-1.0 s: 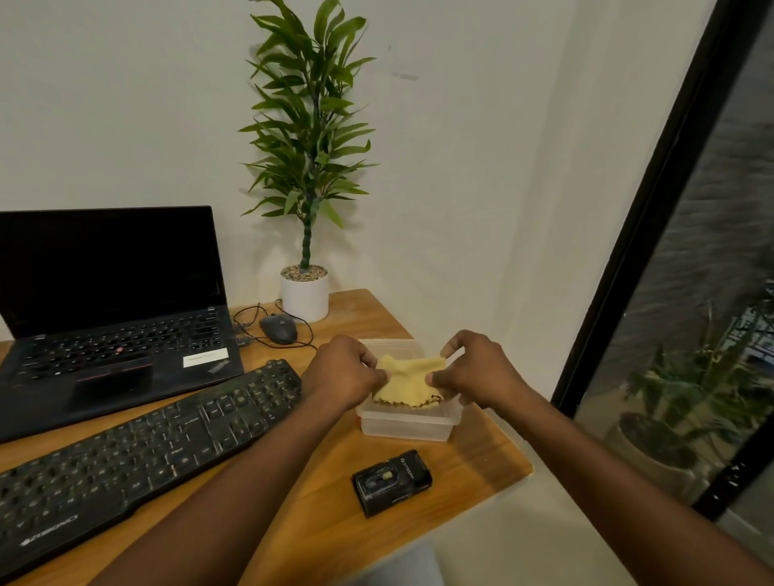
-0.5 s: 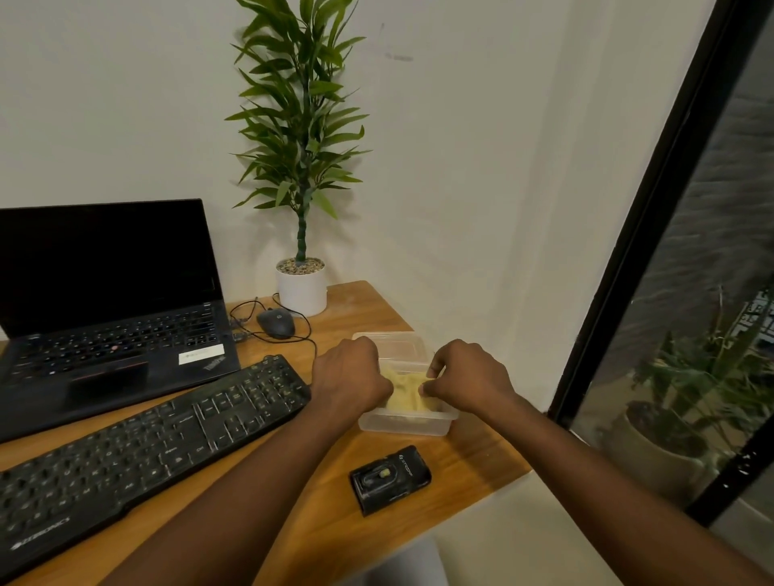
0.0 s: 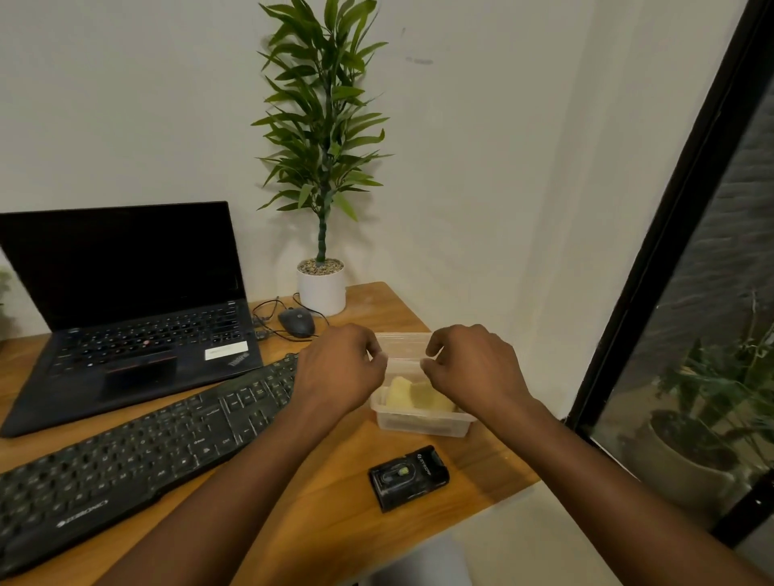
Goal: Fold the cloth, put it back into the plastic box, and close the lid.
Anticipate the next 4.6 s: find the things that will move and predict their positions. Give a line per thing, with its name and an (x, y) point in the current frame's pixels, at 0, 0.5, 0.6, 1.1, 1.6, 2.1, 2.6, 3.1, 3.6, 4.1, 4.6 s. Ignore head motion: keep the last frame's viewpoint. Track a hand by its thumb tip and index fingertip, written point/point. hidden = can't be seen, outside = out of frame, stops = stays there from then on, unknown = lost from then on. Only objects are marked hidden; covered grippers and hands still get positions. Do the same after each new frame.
black external keyboard: (143, 457) (143, 457) (143, 457) (155, 455) (146, 441) (156, 431) (131, 434) stops
small black box: (409, 477) (409, 477) (409, 477) (409, 477) (409, 477) (409, 477) (409, 477) (409, 476) (401, 415) (421, 391) (422, 388)
left hand: (381, 352)/(378, 358) (157, 413)/(153, 437) (85, 441)/(79, 469) outside outside outside (201, 422)/(208, 402) (362, 484)/(370, 488) (369, 417)/(379, 434) (395, 374)/(384, 398) (381, 351)/(381, 359)
right hand: (425, 357)/(429, 346) (255, 390)/(258, 397) (238, 395)/(240, 397) (283, 383)/(301, 363) (270, 380)/(286, 376) (259, 387)/(281, 374) (300, 426)/(308, 397) (419, 462)/(419, 446) (426, 414)/(424, 394) (446, 384)/(445, 376) (451, 352)/(452, 344)

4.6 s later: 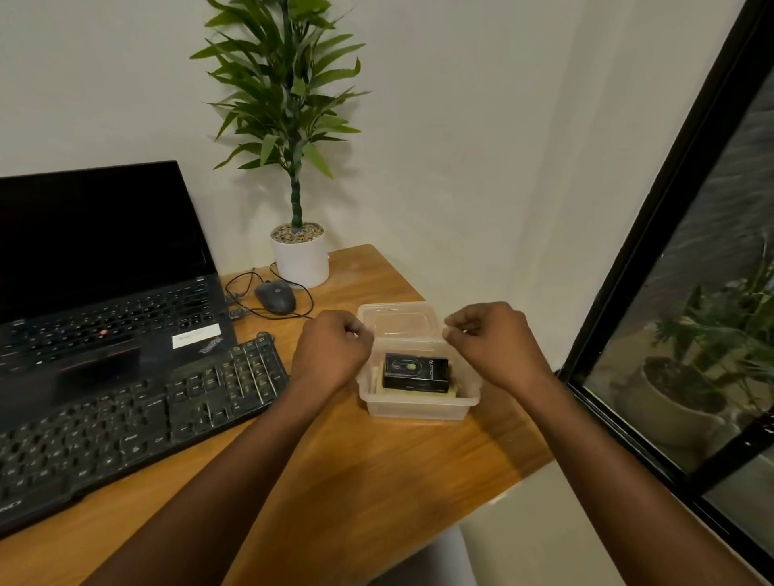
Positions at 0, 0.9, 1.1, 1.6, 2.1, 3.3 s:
clear plastic lid: (399, 321) (406, 297) (410, 318) (419, 363) (418, 367) (416, 355)
left hand: (369, 331)/(369, 339) (347, 296)/(340, 284) (347, 312)/(340, 297) (363, 363)/(358, 352) (361, 376)/(365, 383) (352, 351)/(367, 340)
right hand: (448, 329)/(449, 319) (462, 297)/(461, 294) (471, 318)/(475, 313) (475, 368)/(482, 365) (468, 376)/(468, 382) (460, 379)/(475, 360)

